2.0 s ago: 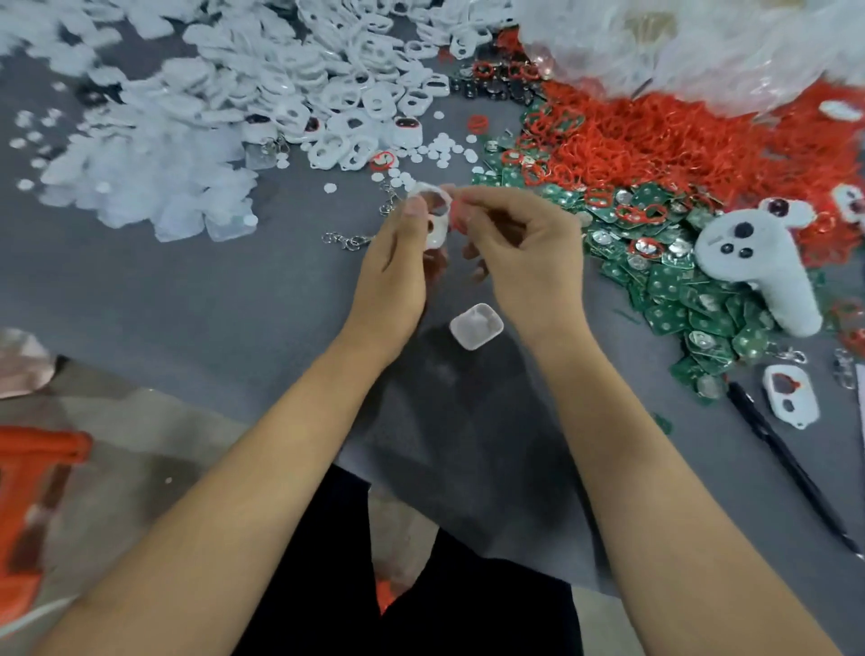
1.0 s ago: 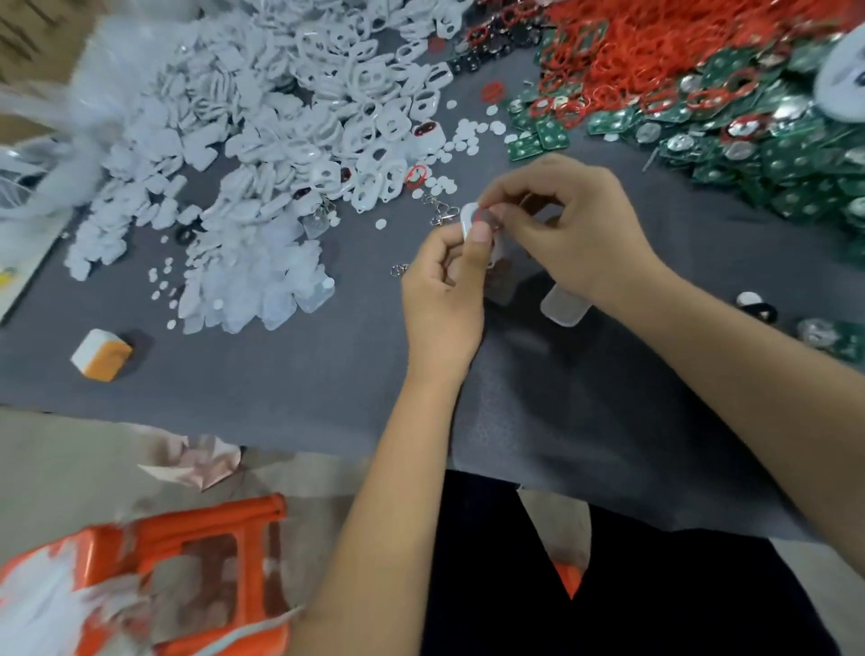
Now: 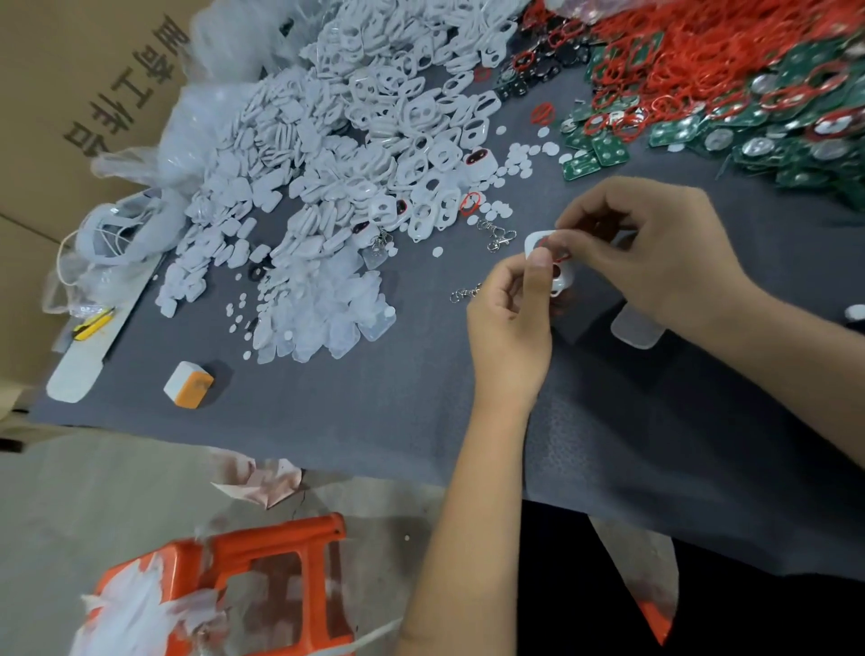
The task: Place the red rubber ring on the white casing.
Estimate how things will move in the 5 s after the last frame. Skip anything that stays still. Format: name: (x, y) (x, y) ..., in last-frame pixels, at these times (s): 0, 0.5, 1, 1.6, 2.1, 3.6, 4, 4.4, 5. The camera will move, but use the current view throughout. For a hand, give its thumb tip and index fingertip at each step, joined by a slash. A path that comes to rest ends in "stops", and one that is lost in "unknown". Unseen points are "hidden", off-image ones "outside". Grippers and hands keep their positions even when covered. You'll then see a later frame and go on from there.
left hand: (534, 257)/(557, 267) (535, 254)/(561, 259) (543, 257)/(561, 271) (530, 261)/(553, 266) (514, 253)/(551, 252) (531, 256)/(557, 252) (523, 254)/(558, 254) (523, 252)/(557, 251) (516, 259)/(545, 255)
right hand: (556, 238)/(561, 232) (562, 236)/(559, 235) (566, 236)/(564, 237) (548, 253)/(556, 238) (561, 253)/(561, 250) (566, 257)/(555, 238) (563, 259)/(554, 241) (561, 256)/(549, 237) (563, 251)/(552, 226)

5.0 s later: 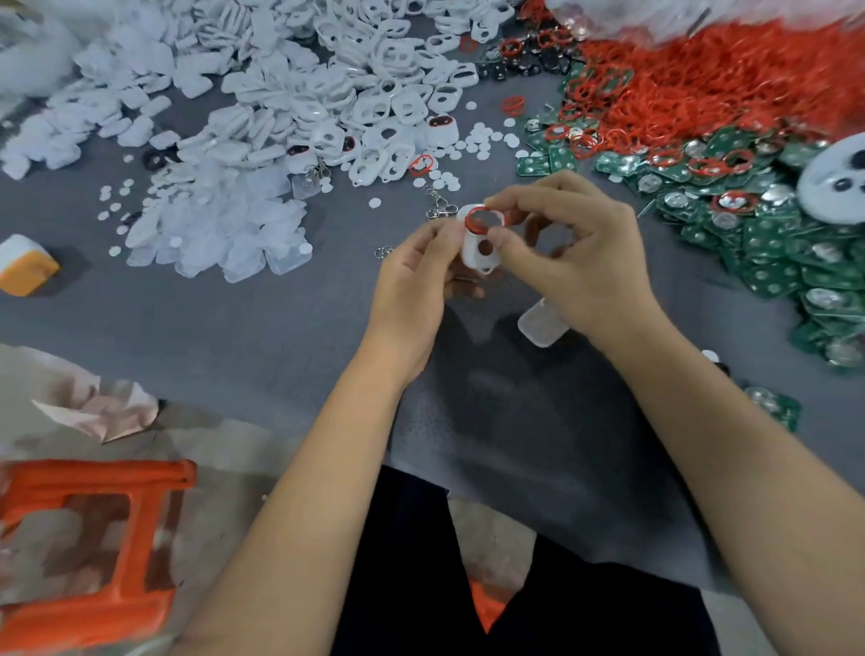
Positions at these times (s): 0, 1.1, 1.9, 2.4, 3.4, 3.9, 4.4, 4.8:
white plastic casing: (480, 238) (485, 243) (482, 251) (490, 246) (496, 258) (491, 254) (481, 225) (481, 230)
red rubber ring: (484, 220) (489, 227) (481, 234) (489, 232) (496, 244) (490, 241) (484, 213) (487, 217)
left hand: (452, 230)/(480, 235) (460, 231)/(491, 233) (473, 242)/(490, 243) (478, 241)/(495, 231) (471, 236)/(489, 254) (463, 230)/(487, 242) (470, 234)/(486, 240) (469, 242)/(478, 229)
right hand: (498, 233)/(494, 205) (500, 229)/(496, 214) (496, 243)/(490, 216) (510, 235)/(492, 230) (508, 243)/(487, 245) (505, 235)/(485, 248) (510, 225)/(493, 222) (496, 234)/(489, 219)

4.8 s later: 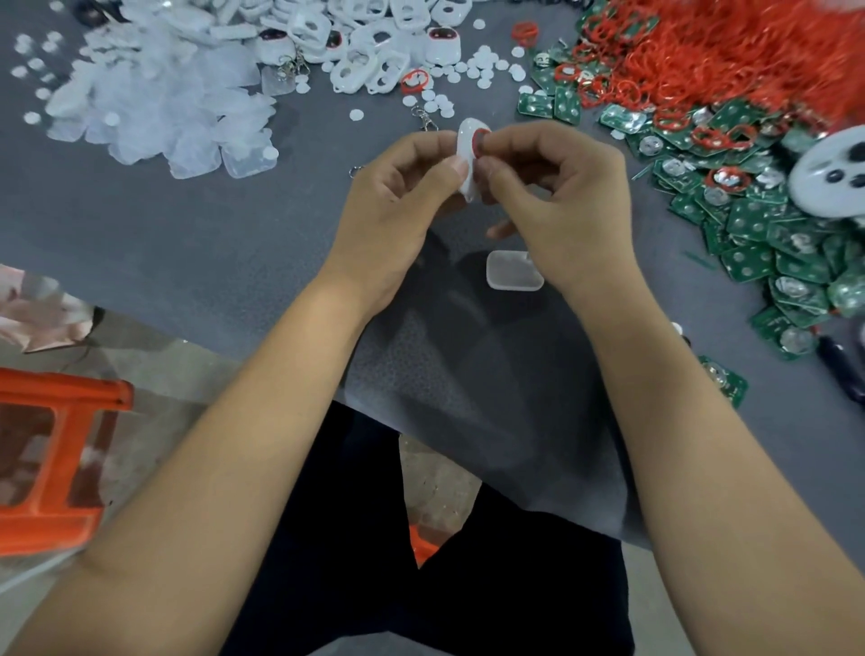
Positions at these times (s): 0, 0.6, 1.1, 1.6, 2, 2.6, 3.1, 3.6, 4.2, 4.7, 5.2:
white plastic casing: (470, 158) (465, 169) (481, 151) (473, 153) (471, 159) (469, 156) (440, 191) (463, 179) (456, 173) (456, 175) (457, 184)
red rubber ring: (480, 143) (472, 161) (477, 151) (462, 146) (457, 145) (458, 145) (461, 159) (490, 158) (467, 157) (468, 161) (464, 167)
left hand: (455, 171)/(467, 158) (442, 174)/(468, 166) (461, 169)/(462, 157) (450, 169)/(454, 163) (444, 163)/(447, 164) (449, 164)/(452, 161) (451, 181)/(455, 172) (452, 182)/(462, 168) (434, 169)/(450, 159) (435, 171)/(455, 173) (439, 172)/(460, 174)
right hand: (486, 164)/(481, 145) (497, 145)/(486, 145) (498, 150)/(487, 160) (482, 164)/(474, 161) (482, 163)/(469, 166) (486, 164)/(472, 157) (470, 174)/(472, 166) (515, 151)/(510, 160) (475, 160)/(488, 136) (482, 176)/(480, 154) (466, 179)/(473, 148)

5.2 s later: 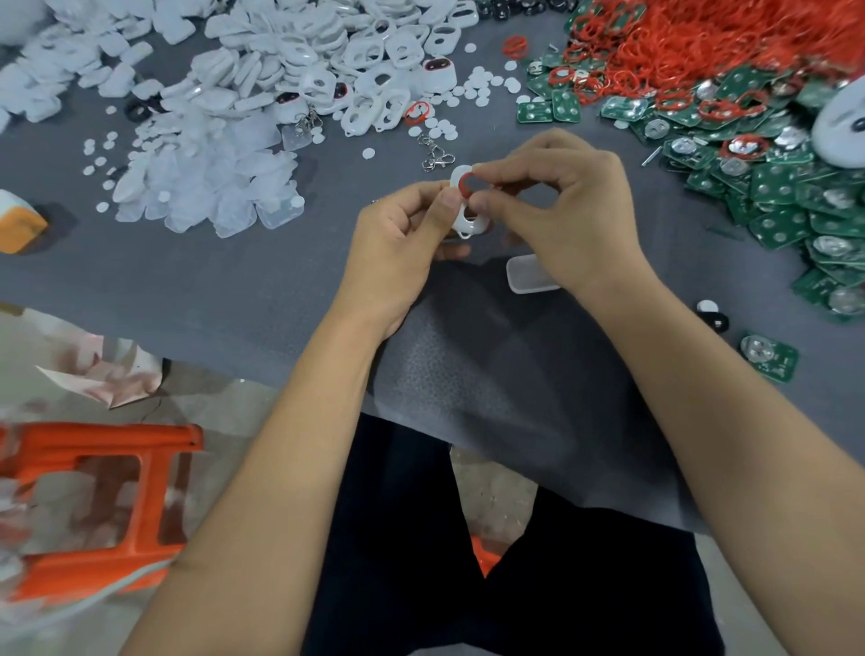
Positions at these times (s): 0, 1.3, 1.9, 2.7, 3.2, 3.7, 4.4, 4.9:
white plastic casing: (468, 202) (473, 216) (467, 201) (454, 208) (462, 214) (465, 222) (469, 225) (474, 216)
red rubber ring: (472, 185) (468, 198) (463, 184) (448, 197) (455, 200) (459, 205) (466, 206) (468, 199)
left hand: (449, 194)/(470, 191) (456, 202)/(482, 222) (452, 191)/(475, 198) (429, 207)/(441, 208) (439, 213)/(448, 216) (443, 220)/(450, 225) (457, 218)/(463, 223) (468, 208)/(450, 198)
right hand: (475, 196)/(478, 166) (475, 186)/(462, 201) (489, 185)/(470, 188) (457, 211)/(459, 213) (462, 209)/(460, 220) (469, 220)/(468, 235) (468, 218)/(475, 236) (477, 216)/(483, 227)

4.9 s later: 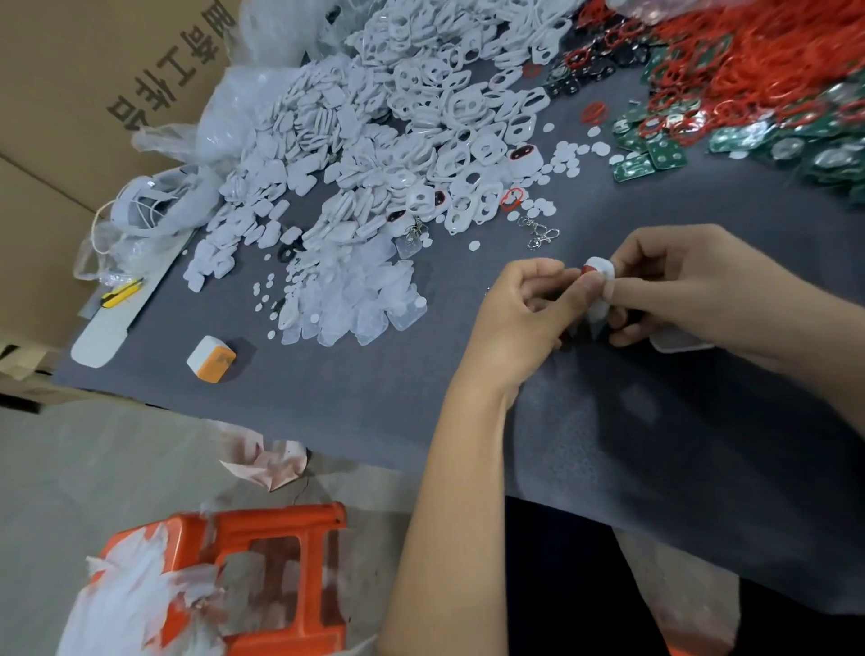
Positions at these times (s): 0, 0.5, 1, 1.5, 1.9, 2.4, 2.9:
white plastic casing: (597, 287) (573, 295) (587, 287) stops
red rubber ring: (588, 272) (569, 282) (586, 272) stops
left hand: (589, 280)/(566, 272) (581, 281)/(588, 279) (566, 268)/(592, 267) (583, 292)/(592, 271) (580, 288)/(593, 268) (584, 289)/(596, 264) (588, 287)/(601, 261)
right hand: (603, 288)/(611, 296) (593, 289)/(595, 302) (588, 271)/(592, 282) (592, 265)/(596, 280) (588, 268)/(591, 279) (593, 276)/(591, 281) (594, 277)/(592, 281)

